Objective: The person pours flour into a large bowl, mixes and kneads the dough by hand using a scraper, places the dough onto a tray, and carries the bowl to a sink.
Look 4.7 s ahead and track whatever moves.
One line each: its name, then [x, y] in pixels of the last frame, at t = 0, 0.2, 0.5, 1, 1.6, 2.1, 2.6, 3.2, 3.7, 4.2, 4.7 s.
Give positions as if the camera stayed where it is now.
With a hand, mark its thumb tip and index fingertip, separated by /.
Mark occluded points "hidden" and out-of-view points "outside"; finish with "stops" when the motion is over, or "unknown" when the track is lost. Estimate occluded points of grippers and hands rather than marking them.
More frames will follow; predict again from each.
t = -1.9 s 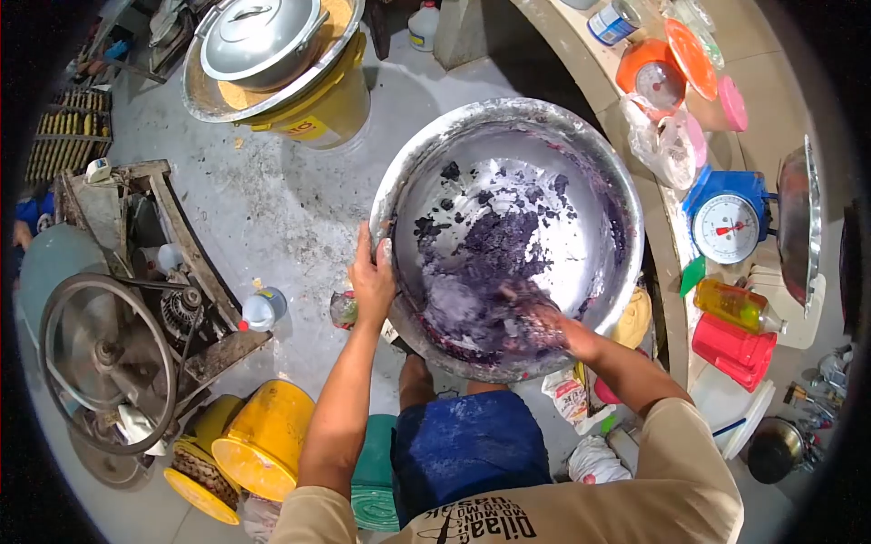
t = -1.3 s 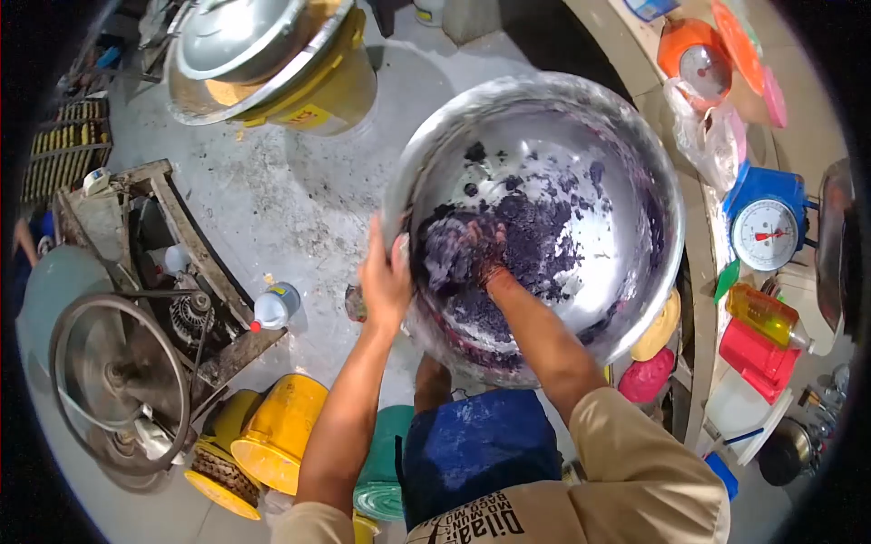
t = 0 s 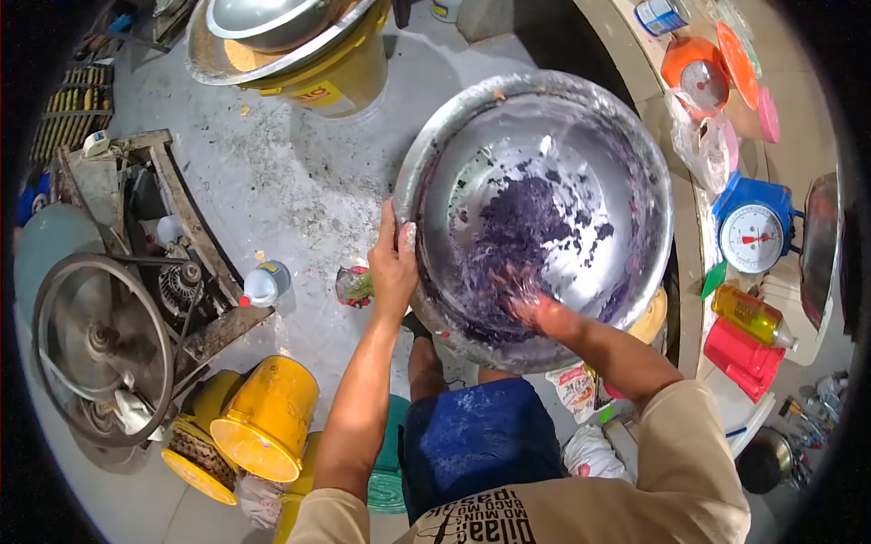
large metal mixing bowl: [533, 222] [529, 213] [540, 229] [548, 238] [549, 235] [538, 213] [542, 233] [536, 234] [539, 221] [553, 222] [547, 236]
purple dough: [509, 252] [508, 245] [507, 233] [499, 229] [488, 245] [491, 229] [484, 231] [502, 263] [514, 259] [503, 219] [499, 217]
left hand: [409, 225]/[392, 200] [414, 227]/[393, 200] [441, 175]/[423, 140] [414, 212]/[400, 185] [423, 205]/[407, 179] [420, 202]/[403, 175] [416, 220]/[396, 195] [407, 229]/[391, 212] [407, 240]/[387, 220] [441, 153]/[430, 126] [417, 220]/[401, 195]
right hand: [503, 305]/[485, 285] [488, 284]/[479, 267] [470, 228]/[475, 208] [594, 229]/[587, 212] [487, 313]/[494, 268] [460, 209]/[473, 181] [499, 191]/[492, 175] [463, 313]/[451, 298] [514, 308]/[494, 292] [472, 222]/[480, 207] [538, 177]/[535, 167]

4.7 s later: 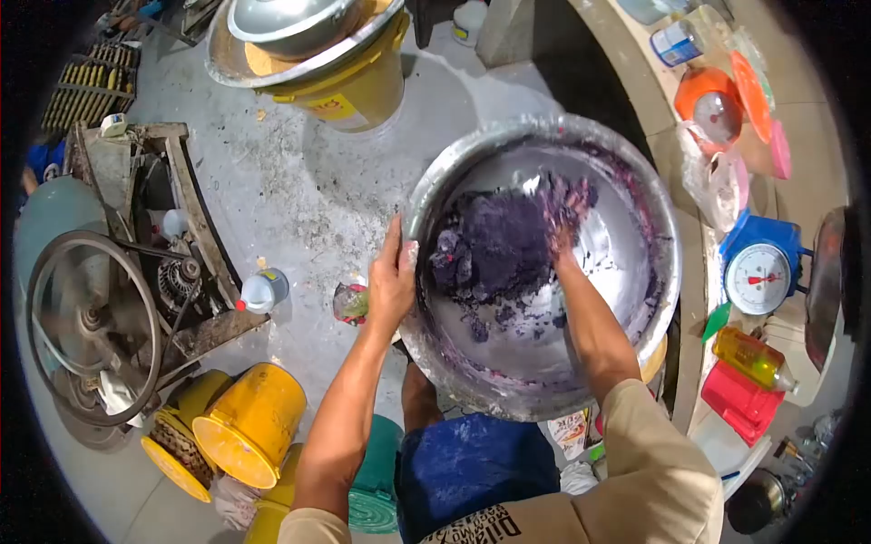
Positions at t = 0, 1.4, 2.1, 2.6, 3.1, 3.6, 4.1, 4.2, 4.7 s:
large metal mixing bowl: [540, 267] [545, 252] [539, 259] [538, 247] [536, 243] [548, 246] [545, 237] [542, 238] [540, 227]
purple dough: [495, 245] [488, 265] [485, 287] [505, 290] [499, 286] [498, 283] [501, 280] [498, 280] [497, 268]
left hand: [408, 242]/[395, 216] [419, 201]/[402, 174] [409, 257]/[404, 254] [407, 260]/[400, 263] [410, 262]/[400, 268] stops
right hand: [537, 206]/[535, 196] [474, 275]/[480, 246] [436, 272]/[438, 255] [501, 314]/[490, 295] [482, 298]/[469, 277] [522, 267]/[508, 268] [514, 265]/[501, 266] [497, 273]/[488, 274] [464, 291]/[460, 269]

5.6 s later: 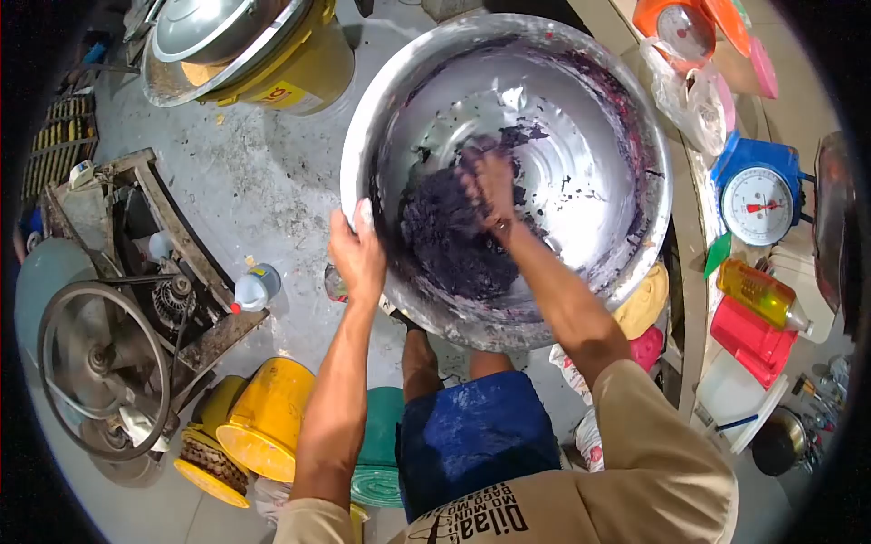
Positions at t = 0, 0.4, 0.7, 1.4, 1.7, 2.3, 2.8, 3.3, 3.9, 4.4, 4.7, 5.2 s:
large metal mixing bowl: [506, 182] [521, 180] [513, 187] [514, 200] [520, 197] [518, 208] [524, 199] [513, 195] [521, 193] stops
purple dough: [459, 228] [463, 234] [449, 251] [467, 256] [461, 218] [459, 231] [502, 243] [478, 241] [468, 224] [476, 229] stops
green plastic scraper: [717, 254] [717, 254] [717, 254] [717, 254] [717, 254] [717, 254] [717, 254] [717, 254] [717, 254] [722, 271] [656, 278] [564, 292]
left hand: [363, 202]/[358, 214] [370, 190]/[363, 197] [361, 208]/[359, 224] [370, 179]/[362, 196] [377, 126]/[366, 122] [352, 221]/[356, 234] [371, 238]/[362, 245] [384, 246]/[365, 248] [700, 255]/[693, 237] [727, 279]/[727, 265] [659, 312]/[667, 297] [558, 313]/[543, 312]
right hand: [457, 180]/[459, 154] [479, 223]/[472, 190] [410, 244]/[416, 223] [437, 261]/[439, 241] [430, 208]/[436, 189] [404, 240]/[413, 229] [504, 305]/[490, 284] [436, 259]/[426, 229] [556, 265]/[545, 222] [677, 291]/[670, 267] [653, 220]/[628, 193] [584, 213]/[523, 181]

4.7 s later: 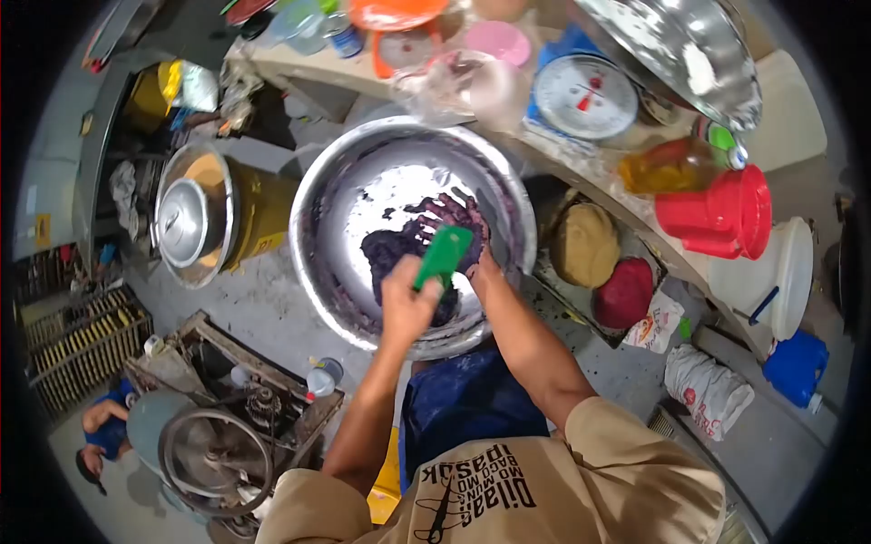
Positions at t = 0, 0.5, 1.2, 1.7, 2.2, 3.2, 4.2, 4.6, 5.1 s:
green plastic scraper: [444, 258] [401, 298] [377, 315] [372, 264] [368, 275] [354, 283] [354, 277] [367, 276] [368, 273]
left hand: [449, 281]/[449, 268] [395, 314]/[386, 316] [373, 325]/[368, 324] [371, 278]/[367, 278] [360, 272]/[364, 273] [350, 305]/[347, 296] [349, 295]/[346, 287] [355, 296]/[355, 282] [358, 289]/[361, 276]
right hand: [478, 201]/[449, 197] [409, 240]/[370, 245] [454, 245]/[425, 229] [417, 242]/[394, 240] [402, 249]/[400, 247] [395, 302]/[393, 262] [409, 309]/[405, 298] [412, 320]/[411, 313] [422, 303]/[422, 293]

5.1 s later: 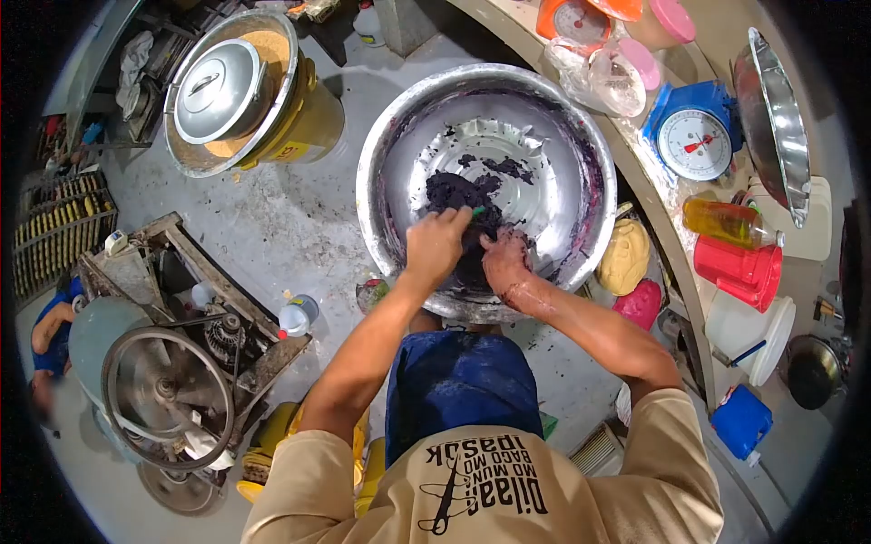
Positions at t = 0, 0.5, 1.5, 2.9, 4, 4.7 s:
green plastic scraper: [474, 214] [453, 214] [426, 228] [451, 200] [475, 234] [513, 238]
left hand: [461, 228]/[470, 214] [447, 218]/[445, 205] [424, 244]/[422, 235] [434, 230]/[437, 209] [465, 259]/[460, 240] [481, 266]/[492, 250]
right hand: [498, 263]/[496, 253] [490, 262]/[488, 245] [473, 256]/[462, 197] [473, 273]/[495, 190] [542, 215]/[513, 174] [471, 238]/[452, 205]

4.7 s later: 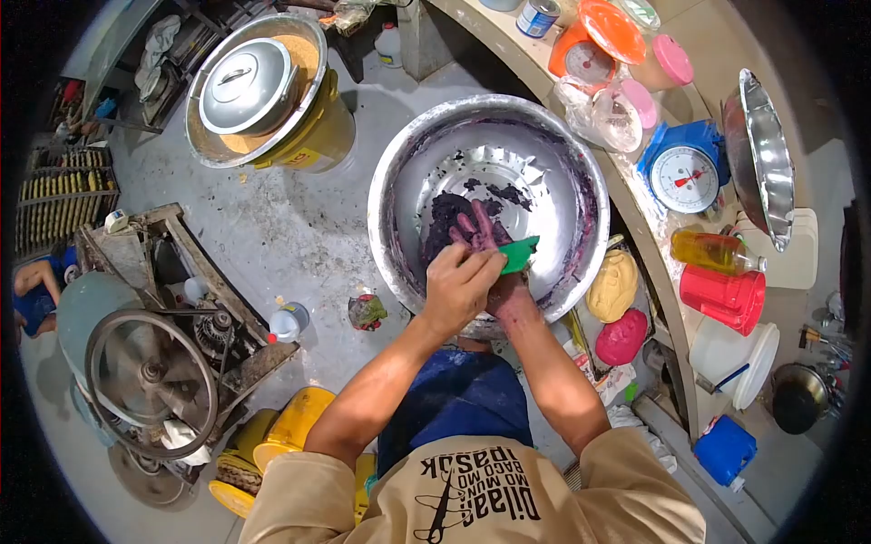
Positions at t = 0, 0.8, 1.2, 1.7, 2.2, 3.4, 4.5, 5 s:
large metal mixing bowl: [489, 216] [489, 216] [489, 216] [489, 216] [489, 216] [486, 222] [487, 223] [505, 235]
purple dough: [453, 242] [453, 242] [453, 242] [453, 242] [453, 242] [458, 258] [438, 245] [457, 261]
green plastic scraper: [513, 256] [460, 249] [418, 234] [599, 169] [645, 155] stops
left hand: [488, 272]/[500, 257] [457, 244]/[456, 237] [429, 238]/[432, 227] [623, 178]/[623, 158] [586, 176]/[577, 160] [393, 258]/[369, 248] [395, 266]/[380, 260] [402, 225]/[395, 213]
right hand: [476, 252]/[462, 219] [501, 239]/[489, 222] [498, 242]/[502, 228] [526, 254]/[531, 247] [540, 267]/[530, 250] [443, 241]/[444, 213] [427, 204]/[431, 182] [474, 290]/[466, 267]

